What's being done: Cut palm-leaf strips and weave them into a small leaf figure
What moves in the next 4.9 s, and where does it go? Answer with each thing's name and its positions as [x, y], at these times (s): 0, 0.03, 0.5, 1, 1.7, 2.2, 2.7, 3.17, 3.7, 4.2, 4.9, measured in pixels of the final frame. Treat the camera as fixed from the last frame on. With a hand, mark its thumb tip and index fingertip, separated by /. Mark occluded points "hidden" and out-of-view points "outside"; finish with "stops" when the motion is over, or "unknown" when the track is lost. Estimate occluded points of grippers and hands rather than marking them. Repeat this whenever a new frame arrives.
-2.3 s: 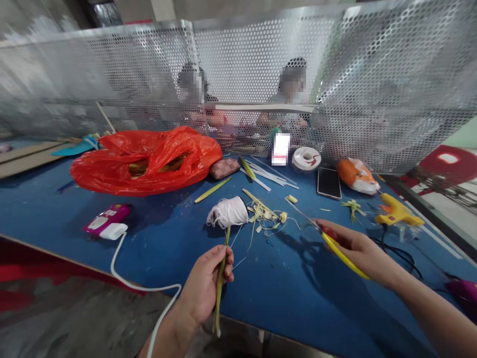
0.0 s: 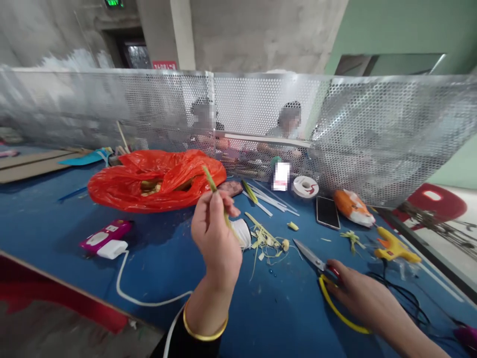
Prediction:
green palm-leaf strip: [220, 204] [224, 198] [233, 194] [234, 196] [301, 257] [307, 243] [311, 245] [313, 247] [312, 245] [293, 255] [292, 253]
scissors with yellow and red handles: [326, 275] [326, 274] [338, 260] stops
spool of white string: [241, 235] [241, 235] [227, 238] [234, 219] [241, 203] stops
left hand: [221, 194]/[229, 198] [224, 186]/[232, 190] [234, 174]/[238, 173] [236, 175]/[240, 174] [322, 243]/[319, 256] [309, 244]/[311, 253] [310, 248]/[313, 258] [311, 250]/[313, 260] [313, 247]/[313, 258] [308, 240]/[312, 249] [307, 237]/[311, 245]
right hand: [334, 283]/[327, 270] [333, 282]/[326, 272] [233, 254]/[224, 226] unknown

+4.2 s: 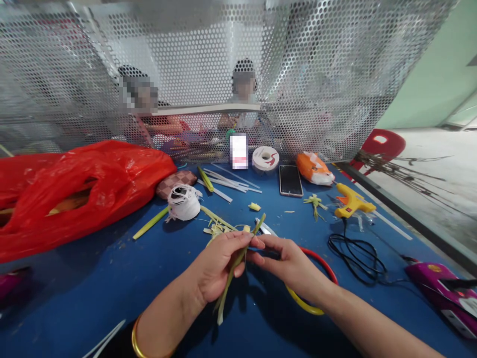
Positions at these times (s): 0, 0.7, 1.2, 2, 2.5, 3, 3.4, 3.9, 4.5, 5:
green palm-leaf strip: [238, 261] [237, 259] [237, 258] [241, 259] [252, 244] [260, 243] [260, 244] [249, 250] [245, 263] [252, 248]
left hand: [256, 235]/[261, 246] [255, 231]/[260, 239] [254, 231]/[257, 240] [259, 237]/[260, 248] [259, 238]/[261, 249] [264, 244]/[263, 257] [264, 245]/[265, 254] [259, 239]/[261, 247] [265, 242]/[265, 249] [260, 240]/[258, 249]
right hand: [252, 257]/[245, 248] [268, 230]/[268, 246] [268, 239]/[274, 252] [261, 248]/[252, 245] [267, 236]/[273, 250] [263, 239]/[266, 246] [260, 241]/[264, 245] [270, 243]/[277, 253] [268, 236]/[273, 249] [265, 244]/[268, 252]

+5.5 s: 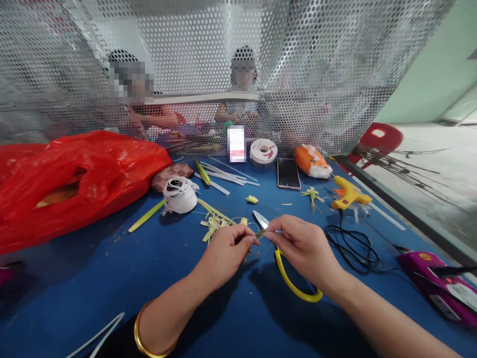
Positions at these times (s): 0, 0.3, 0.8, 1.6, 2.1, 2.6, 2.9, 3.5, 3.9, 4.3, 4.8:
green palm-leaf strip: [257, 236] [267, 252] [254, 226] [254, 235] [269, 247] [258, 232] [255, 229] [253, 227] [254, 227] [252, 227] [237, 246]
left hand: [256, 238]/[258, 247] [262, 252]/[266, 262] [254, 228]/[256, 237] [254, 235]/[260, 242] [267, 246]/[271, 257] [258, 233]/[260, 244] [254, 230]/[259, 232] [255, 230]/[259, 236] [256, 227]/[258, 235] [256, 226]/[256, 229] [253, 222]/[255, 230]
right hand: [267, 232]/[267, 238] [267, 230]/[272, 238] [264, 236]/[266, 249] [268, 243]/[260, 247] [263, 236]/[268, 244] [265, 235]/[264, 245] [266, 240]/[266, 252] [260, 261]/[254, 268] [260, 230]/[260, 229] [264, 236]/[264, 246] [264, 228]/[268, 239]

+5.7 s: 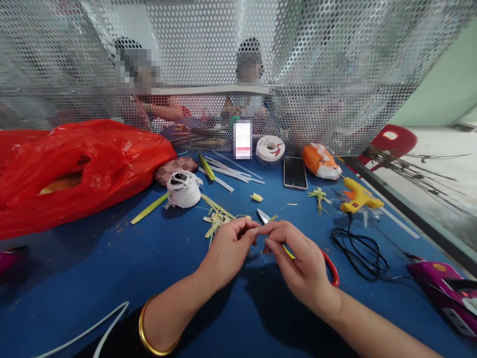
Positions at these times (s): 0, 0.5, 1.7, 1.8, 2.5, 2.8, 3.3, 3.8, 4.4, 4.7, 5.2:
green palm-leaf strip: [257, 229] [245, 238] [240, 247] [241, 247] [256, 231] [261, 232] [262, 236] [261, 242] [258, 225] [255, 222] [272, 252]
left hand: [262, 229]/[265, 234] [257, 231]/[264, 238] [260, 222]/[259, 225] [260, 223]/[261, 227] [263, 227]/[263, 232] [267, 231]/[266, 235] [268, 233]/[270, 241] [271, 235]/[273, 245] [262, 226]/[262, 227] [255, 225]/[258, 225] [267, 249]/[272, 254]
right hand: [270, 241]/[268, 251] [266, 253]/[260, 263] [272, 222]/[276, 237] [274, 220]/[277, 233] [285, 220]/[286, 231] [283, 216]/[275, 208] [270, 226]/[271, 239] [275, 223]/[273, 232] [268, 229]/[266, 242] [270, 243]/[265, 249] [272, 229]/[275, 238]

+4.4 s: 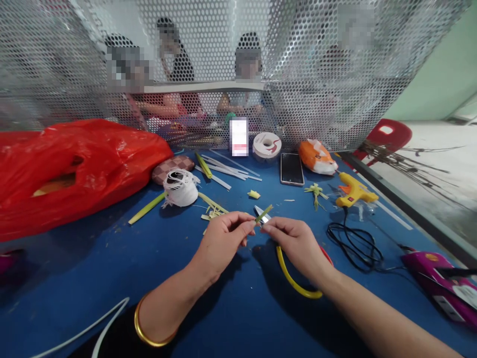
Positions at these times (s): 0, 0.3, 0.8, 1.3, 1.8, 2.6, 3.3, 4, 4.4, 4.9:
green palm-leaf strip: [255, 222] [251, 219] [269, 248] [254, 220] [255, 225] [252, 234] [250, 215] [253, 228] [248, 230] [268, 252]
left hand: [259, 222]/[259, 224] [251, 221]/[255, 221] [264, 245]/[269, 249] [253, 222]/[258, 222] [255, 226]/[261, 226] [256, 236]/[263, 239] [248, 217]/[252, 218] [254, 228]/[262, 232] [253, 230]/[262, 232] [265, 251]/[273, 255]
right hand: [264, 226]/[262, 238] [267, 239]/[262, 245] [269, 225]/[272, 234] [263, 236]/[262, 245] [268, 237]/[265, 248] [274, 235]/[269, 244] [264, 240]/[261, 251] [264, 247]/[267, 260] [261, 247]/[263, 259] [270, 221]/[271, 231]

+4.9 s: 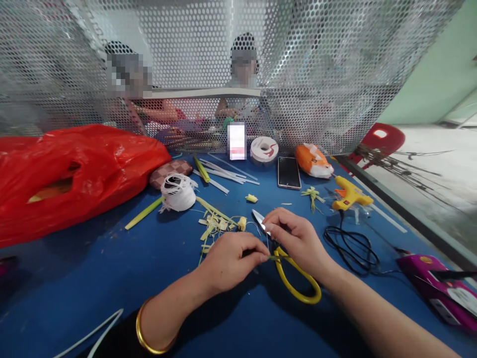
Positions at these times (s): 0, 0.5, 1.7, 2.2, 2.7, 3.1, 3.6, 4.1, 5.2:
green palm-leaf strip: [265, 257] [250, 223] [237, 252] [234, 257] [235, 258] [240, 254] [234, 256] [228, 274] [265, 285]
left hand: [262, 255]/[270, 260] [245, 226]/[253, 223] [251, 233]/[259, 230] [251, 234]/[256, 225] [252, 235]/[258, 226] [255, 235]/[260, 229] [250, 226]/[249, 229] [252, 233]/[251, 238] [253, 233]/[253, 238]
right hand: [267, 225]/[268, 235] [258, 247]/[259, 258] [257, 240]/[255, 245] [255, 241]/[252, 240] [256, 239]/[254, 247] [257, 236]/[259, 241] [258, 230]/[259, 226] [256, 239]/[250, 244] [260, 234]/[258, 242]

